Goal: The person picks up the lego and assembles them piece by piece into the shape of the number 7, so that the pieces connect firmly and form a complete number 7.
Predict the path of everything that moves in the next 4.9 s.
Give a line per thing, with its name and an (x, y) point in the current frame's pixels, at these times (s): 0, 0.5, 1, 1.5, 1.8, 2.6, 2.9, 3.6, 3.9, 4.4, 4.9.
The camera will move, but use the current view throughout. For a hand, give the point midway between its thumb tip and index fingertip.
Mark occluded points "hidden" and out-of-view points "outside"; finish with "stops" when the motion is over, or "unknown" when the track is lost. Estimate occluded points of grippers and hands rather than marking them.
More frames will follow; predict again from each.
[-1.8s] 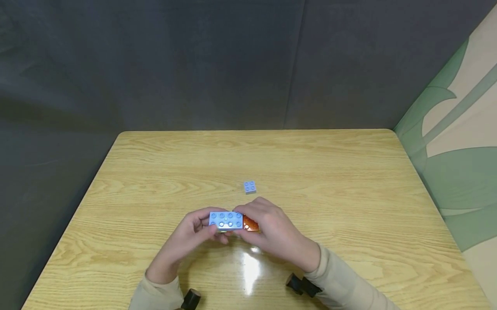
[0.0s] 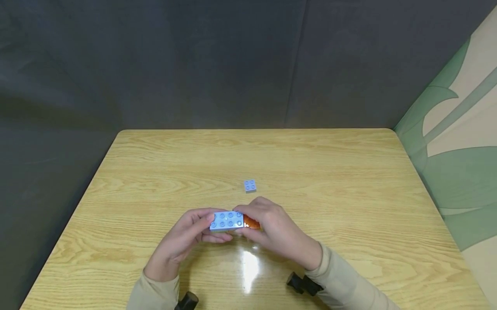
right hand: (239, 222) (240, 222) (240, 223) (241, 223) (241, 223) (245, 210) (252, 196) (257, 189) (258, 187) stops

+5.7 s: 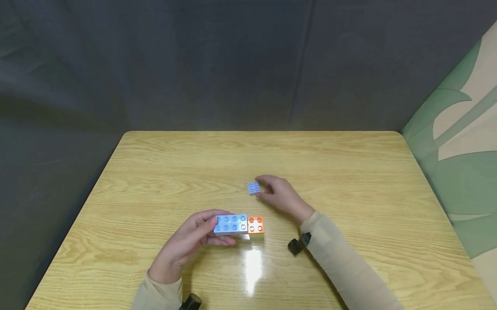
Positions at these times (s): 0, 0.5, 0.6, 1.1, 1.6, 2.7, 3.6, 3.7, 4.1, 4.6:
small blue square lego brick: (254, 188) (254, 188) (254, 188) (253, 188) (253, 190) (260, 199) (258, 216) (257, 216) (255, 219) (253, 221)
right hand: (261, 187) (261, 187) (261, 187) (261, 188) (261, 192) (270, 201) (267, 217) (266, 218) (264, 220) (262, 223)

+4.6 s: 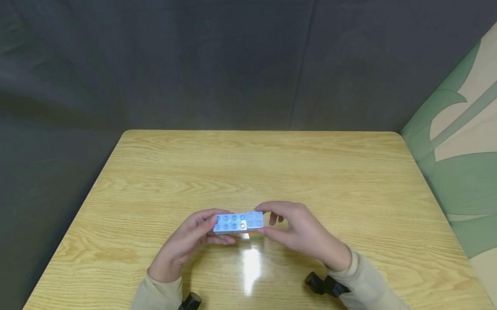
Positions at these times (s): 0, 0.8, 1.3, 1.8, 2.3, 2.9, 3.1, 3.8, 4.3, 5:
multicolored lego assembly: (238, 223) (239, 223) (239, 223) (240, 223) (240, 223) (239, 223) (239, 223) (243, 217) (247, 208) (251, 200)
small blue square lego brick: (255, 220) (255, 220) (256, 221) (256, 222) (256, 222) (256, 222) (256, 222) (258, 212) (261, 203) (262, 194)
left hand: (230, 218) (230, 218) (231, 218) (232, 218) (231, 218) (232, 217) (232, 217) (230, 211) (229, 204) (234, 202)
right hand: (262, 222) (260, 223) (260, 224) (260, 225) (260, 225) (260, 225) (260, 225) (263, 216) (266, 205) (270, 191)

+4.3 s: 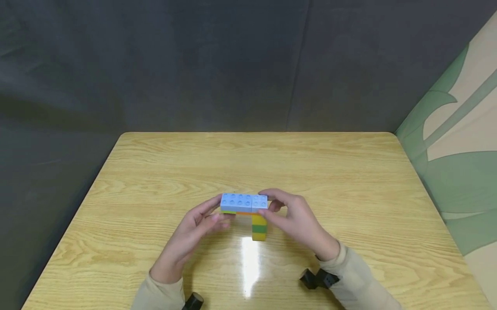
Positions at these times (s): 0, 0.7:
right hand: (264, 205) (268, 192)

